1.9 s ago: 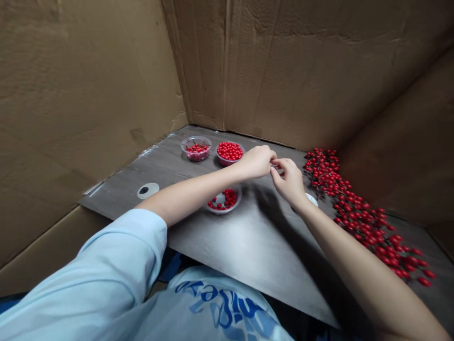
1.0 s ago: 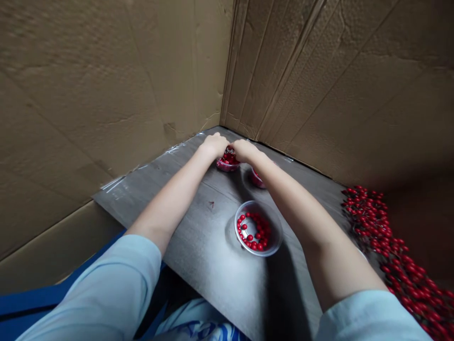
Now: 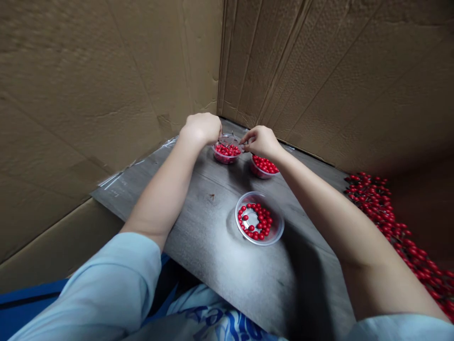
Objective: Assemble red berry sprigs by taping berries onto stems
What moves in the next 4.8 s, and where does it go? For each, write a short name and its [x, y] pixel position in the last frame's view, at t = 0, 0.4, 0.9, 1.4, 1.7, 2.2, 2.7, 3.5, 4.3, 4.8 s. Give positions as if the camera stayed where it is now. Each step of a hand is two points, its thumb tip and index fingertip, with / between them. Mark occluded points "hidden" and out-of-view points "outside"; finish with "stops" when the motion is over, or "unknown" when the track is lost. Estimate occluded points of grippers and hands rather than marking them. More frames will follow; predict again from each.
bunch of bare brown stems: [230, 139] [222, 170] [219, 187] stops
branched brown stem: hidden hidden hidden hidden [229, 145] [229, 139] [229, 137] [228, 129] [227, 123] [226, 113]
left hand: [217, 140]/[218, 138] [211, 170]/[212, 162] [221, 141]/[219, 136] [222, 145]/[220, 142] [221, 145]/[220, 141] [221, 137]/[221, 132] [224, 140]/[222, 138] [225, 131]/[221, 131] [224, 129]/[219, 128] [222, 121]/[218, 120]
right hand: [243, 148]/[240, 143] [237, 173]/[230, 174] [236, 149]/[232, 150] [233, 145]/[229, 145] [237, 140]/[230, 139] [241, 134]/[233, 132] [242, 131]/[236, 128] [244, 135]/[235, 131] [231, 137]/[231, 139] [232, 138]/[229, 137]

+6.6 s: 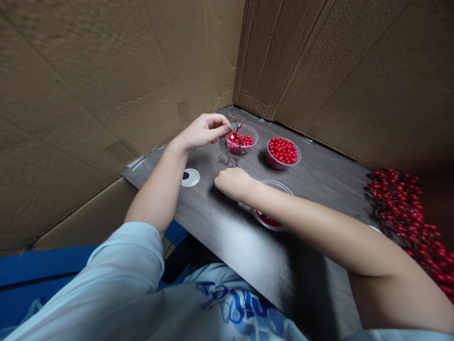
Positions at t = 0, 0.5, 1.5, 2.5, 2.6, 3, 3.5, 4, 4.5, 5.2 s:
branched brown stem: [236, 128] [238, 131] [242, 143] [311, 188] [324, 193] [380, 220] [430, 250] [400, 235] [393, 232] [392, 241]
left hand: [235, 129]/[229, 134] [239, 132]/[231, 137] [244, 142]/[234, 146] [303, 180]/[295, 182] [313, 184]/[303, 185] [382, 211]/[363, 208] [439, 262]/[436, 259] [408, 218]/[407, 218] [400, 220]/[409, 216] [408, 235]/[416, 236]
right hand: [221, 181]/[221, 187] [220, 189]/[219, 194] [222, 191]/[220, 197] [324, 198]/[319, 183] [340, 201]/[334, 185] [386, 235]/[372, 221] [432, 249]/[423, 238] [408, 254]/[402, 248] [391, 248]/[391, 241] [383, 246]/[387, 240]

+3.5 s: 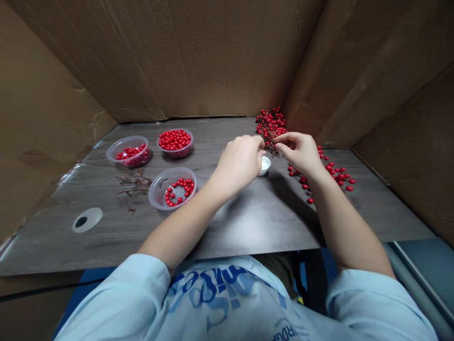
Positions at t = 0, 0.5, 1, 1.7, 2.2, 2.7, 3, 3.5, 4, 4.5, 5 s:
branched brown stem: [270, 147] [266, 148] [263, 149] [266, 155] [267, 157] hidden hidden hidden hidden hidden [263, 156]
left hand: [265, 152]/[266, 151] [261, 135]/[262, 135] [260, 138]/[262, 132] [265, 145]/[269, 143] [265, 150]/[271, 148] [264, 151]/[270, 149] [263, 151]/[268, 150] [261, 152]/[268, 151] [260, 153]/[267, 151] [259, 153]/[266, 152] [261, 149]/[266, 147]
right hand: [276, 145]/[273, 141] [275, 156]/[272, 155] [270, 159]/[268, 154] [267, 161]/[267, 156] [270, 162]/[266, 160] [268, 160]/[261, 161] [265, 161]/[260, 162] [265, 162]/[262, 165] [264, 162]/[260, 165] [263, 163]/[260, 162] [268, 160]/[263, 163]

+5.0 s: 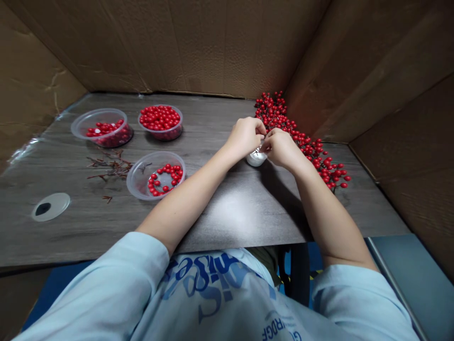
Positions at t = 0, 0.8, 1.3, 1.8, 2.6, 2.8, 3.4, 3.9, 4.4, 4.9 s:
branched brown stem: [261, 146] [261, 148] [257, 148] [264, 142] [266, 156] [261, 166] [239, 170] [242, 159] [240, 162] [243, 164]
left hand: [260, 137]/[266, 136] [261, 137]/[266, 135] [258, 134]/[264, 133] [259, 130]/[263, 128] [263, 164]/[264, 160] [258, 173]/[257, 172] [245, 163]/[241, 165] [252, 163]/[247, 164] [247, 165]/[243, 165] [248, 169]/[246, 168]
right hand: [266, 150]/[260, 153] [269, 154]/[261, 154] [263, 154]/[257, 155] [275, 148]/[273, 141] [276, 154]/[276, 145] [265, 159]/[263, 151] [197, 140]/[196, 139] [158, 180]/[157, 177] [170, 170]/[172, 170] [169, 172]/[167, 175]

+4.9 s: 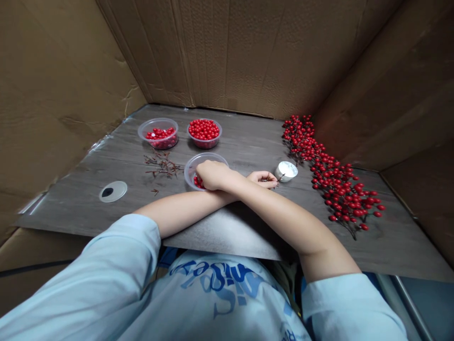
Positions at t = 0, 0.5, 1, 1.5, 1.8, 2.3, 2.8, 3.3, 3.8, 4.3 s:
red berry: hidden [253, 151] [296, 167] [282, 180] [280, 182] [279, 182] stops
left hand: [278, 184]/[276, 183] [280, 174]/[273, 179] [278, 178]/[274, 180] [278, 183]/[273, 184] [278, 183]/[272, 185] [277, 182]/[270, 185] stops
right hand: [206, 177]/[202, 180] [257, 154]/[250, 153] [296, 172]/[293, 168] [289, 182]/[280, 178] [287, 184]/[278, 180] [284, 184]/[277, 181] [283, 184]/[275, 181] stops

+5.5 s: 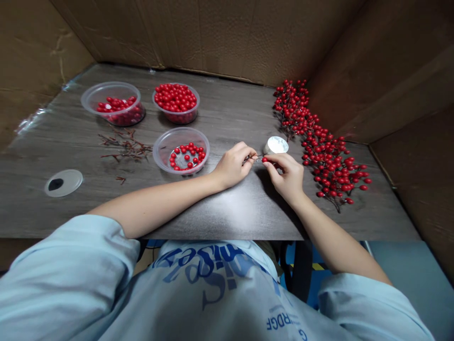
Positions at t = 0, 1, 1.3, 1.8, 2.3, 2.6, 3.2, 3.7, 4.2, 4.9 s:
branched brown stem: [253, 158] [252, 160] [252, 160] [251, 158] [250, 149] [252, 150] [250, 154] [249, 154] [249, 156] [252, 152]
red berry: [265, 160] [260, 163] [260, 162] [260, 159] [258, 151] [258, 153] [259, 155] [257, 158] [258, 159] [259, 155]
red berry: hidden hidden hidden hidden [263, 157] [260, 160] [258, 162] [256, 164] [256, 165] [258, 162]
right hand: [266, 162]/[263, 161] [261, 165]/[259, 164] [261, 164]/[259, 164] [262, 162]/[260, 160] [261, 162]/[263, 156] [258, 163]/[261, 157] [256, 165]/[260, 159] stops

